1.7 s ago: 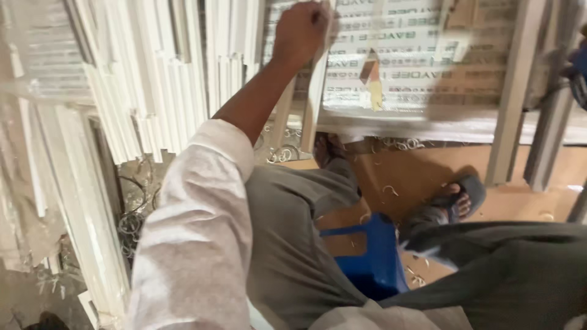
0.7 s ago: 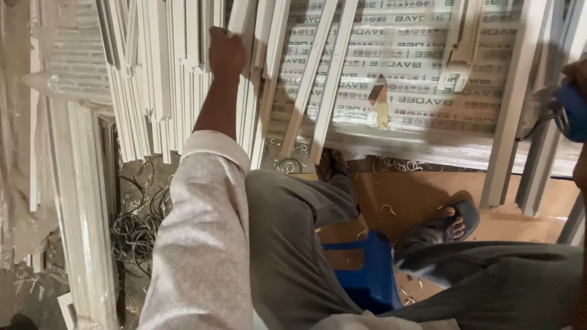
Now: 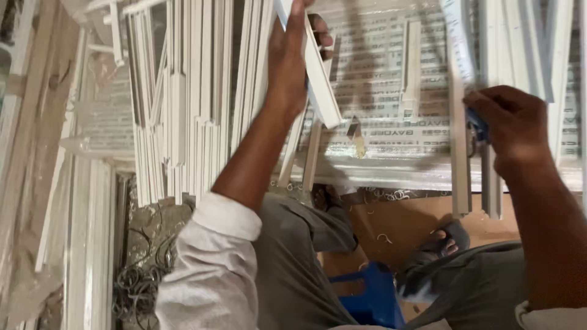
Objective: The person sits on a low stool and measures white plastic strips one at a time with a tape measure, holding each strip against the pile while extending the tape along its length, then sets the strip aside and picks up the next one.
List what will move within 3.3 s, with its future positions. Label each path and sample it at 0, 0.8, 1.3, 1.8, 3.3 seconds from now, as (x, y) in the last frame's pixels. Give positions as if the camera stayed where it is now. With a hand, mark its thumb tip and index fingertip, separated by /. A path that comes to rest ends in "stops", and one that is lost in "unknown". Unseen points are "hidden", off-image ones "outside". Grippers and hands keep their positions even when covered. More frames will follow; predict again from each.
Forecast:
blue tape measure: (477, 124) (468, 132) (466, 133) (456, 136) (452, 138)
white plastic strip: (307, 50) (296, 32) (271, 9) (264, 36) (274, 31)
left hand: (300, 16)/(310, 7) (327, 61)/(314, 35) (310, 53)/(321, 41) (258, 38)/(284, 46) (273, 37)/(294, 51)
right hand: (472, 98)/(469, 100) (458, 110)/(459, 112) (452, 113)/(454, 114) (445, 118)/(443, 120) (440, 119)/(439, 124)

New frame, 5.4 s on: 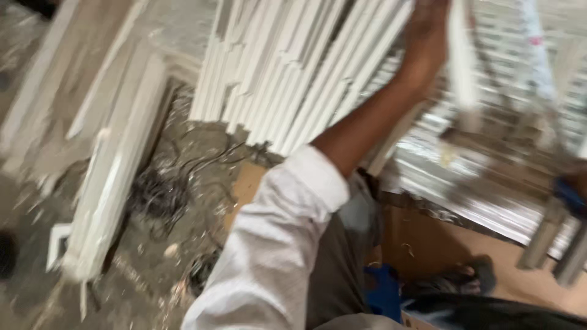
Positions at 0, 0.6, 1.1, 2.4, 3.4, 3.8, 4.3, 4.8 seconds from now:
blue tape measure: (569, 192) (556, 198) (557, 198) (522, 205) (534, 203) (534, 199) (529, 196) (547, 188)
white plastic strip: (460, 37) (456, 7) (458, 3) (457, 33) (516, 41) (523, 52) (481, 56) (440, 28)
left hand: outside outside outside/(463, 14) (459, 21)/outside (517, 56)/(520, 56) (517, 54)/(528, 49) (454, 4)/(489, 16) outside
right hand: (559, 167)/(549, 168) (561, 167)/(549, 168) (557, 168)/(544, 171) (515, 181)/(507, 188) (534, 174)/(515, 181) (537, 169)/(520, 170) (524, 174)/(519, 174) (526, 170)/(524, 170)

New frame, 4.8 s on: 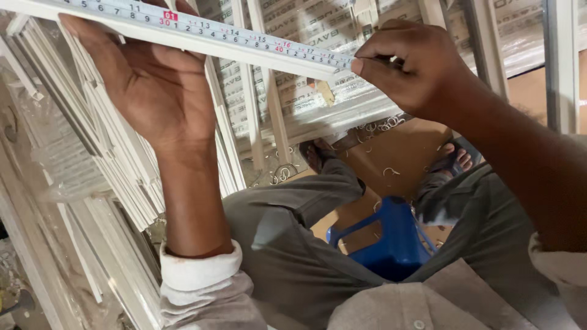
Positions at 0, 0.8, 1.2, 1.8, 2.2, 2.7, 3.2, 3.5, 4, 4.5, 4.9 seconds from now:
white plastic strip: (160, 34) (153, 37) (153, 37) (157, 35) (165, 34) (166, 35) (168, 35) (167, 35) (167, 36) (155, 39) (138, 42)
left hand: (91, 44)/(108, 14) (78, 45)/(91, 9) (78, 45)/(86, 5) (82, 50)/(84, 7) (86, 53)/(84, 9) (84, 46)/outside (99, 48)/(85, 15) (90, 47)/(80, 18) (89, 49)/(77, 17) (76, 48)/(77, 19) (61, 48)/(75, 22)

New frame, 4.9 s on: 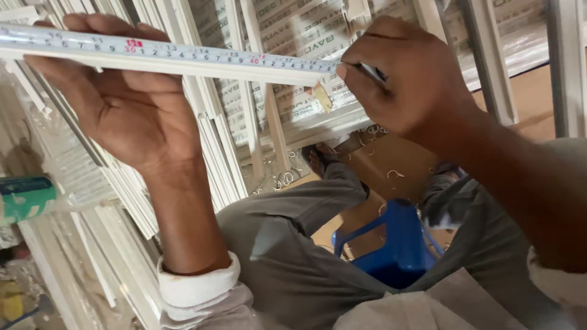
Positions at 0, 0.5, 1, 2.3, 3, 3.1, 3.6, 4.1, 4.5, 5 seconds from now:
blue tape measure: (372, 73) (373, 72) (387, 51) (400, 44) (372, 68) (371, 69) (368, 70) (371, 70) (371, 70) (418, 43)
white plastic strip: (127, 61) (130, 59) (42, 53) (89, 69) (134, 67) (139, 65) (146, 62) (147, 62) (144, 62) (158, 88)
left hand: (49, 73)/(62, 47) (45, 74)/(75, 55) (70, 47)/(109, 20) (93, 48)/(117, 13) (35, 68)/(80, 50) (33, 66)/(79, 49) (36, 63)/(79, 52) (36, 66)/(75, 56) (43, 68)/(76, 59) (155, 52)/(145, 47)
right hand: (343, 73)/(351, 68) (343, 69)/(350, 64) (357, 50)/(364, 44) (368, 48)/(374, 45) (342, 70)/(347, 69) (338, 68)/(343, 68) (343, 71)/(346, 74) (345, 70)/(350, 67) (345, 70)/(351, 72) (396, 14)/(395, 11)

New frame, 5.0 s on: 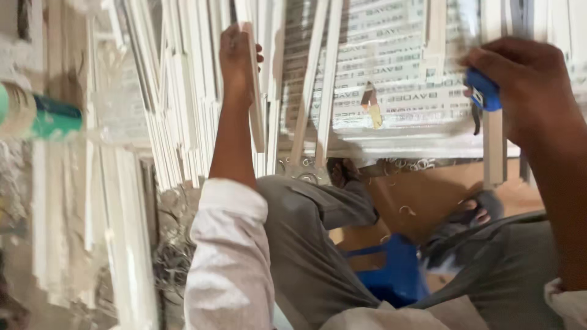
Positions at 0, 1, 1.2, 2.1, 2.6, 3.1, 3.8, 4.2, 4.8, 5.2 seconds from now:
blue tape measure: (482, 90) (485, 85) (484, 88) (489, 87) (494, 87) (507, 82) (549, 63) (578, 50) outside outside
white plastic strip: (250, 60) (253, 74) (253, 74) (253, 74) (253, 74) (253, 74) hidden hidden hidden hidden
short white plastic strip: (310, 78) (310, 78) (308, 84) (281, 98) (306, 97) (273, 104) (265, 126) (276, 127) stops
short white plastic strip: (328, 81) (328, 81) (328, 81) (328, 81) (328, 81) (310, 95) (312, 83) stops
long white plastic strip: (493, 23) (493, 23) (493, 23) (493, 23) (493, 23) (493, 23) (493, 23) (493, 23) (493, 23) (485, 37)
left hand: (250, 32)/(241, 26) (311, 113)/(297, 103) (320, 126)/(301, 103) (285, 123)/(272, 105) (319, 131)/(305, 118) (312, 129)/(302, 131) (267, 118)/(252, 107) (246, 186)/(238, 179) (461, 101)/(457, 80) (505, 140)/(466, 94)
right hand: (473, 62)/(471, 59) (472, 48)/(468, 53) (477, 54)/(474, 58) (481, 52)/(477, 58) (484, 54)/(480, 55) (498, 52)/(496, 58) unknown

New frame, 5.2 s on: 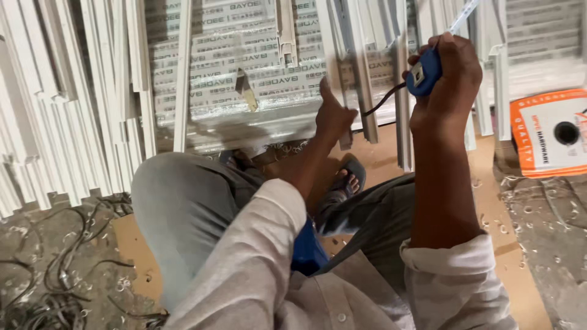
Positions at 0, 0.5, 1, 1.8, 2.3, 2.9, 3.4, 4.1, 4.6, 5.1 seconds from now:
blue tape measure: (424, 72) (418, 54) (398, 72) (403, 118) outside outside outside outside outside outside
long white plastic strip: (327, 32) (295, 11) outside outside outside outside outside outside outside outside
left hand: (352, 113)/(321, 79) (326, 85)/(329, 76) (355, 79)/(339, 72) outside outside outside outside outside outside outside/(246, 2)
right hand: (451, 37)/(438, 43) (441, 18)/(431, 21) (409, 44)/(403, 46) (410, 98)/(400, 99) outside outside outside outside outside outside

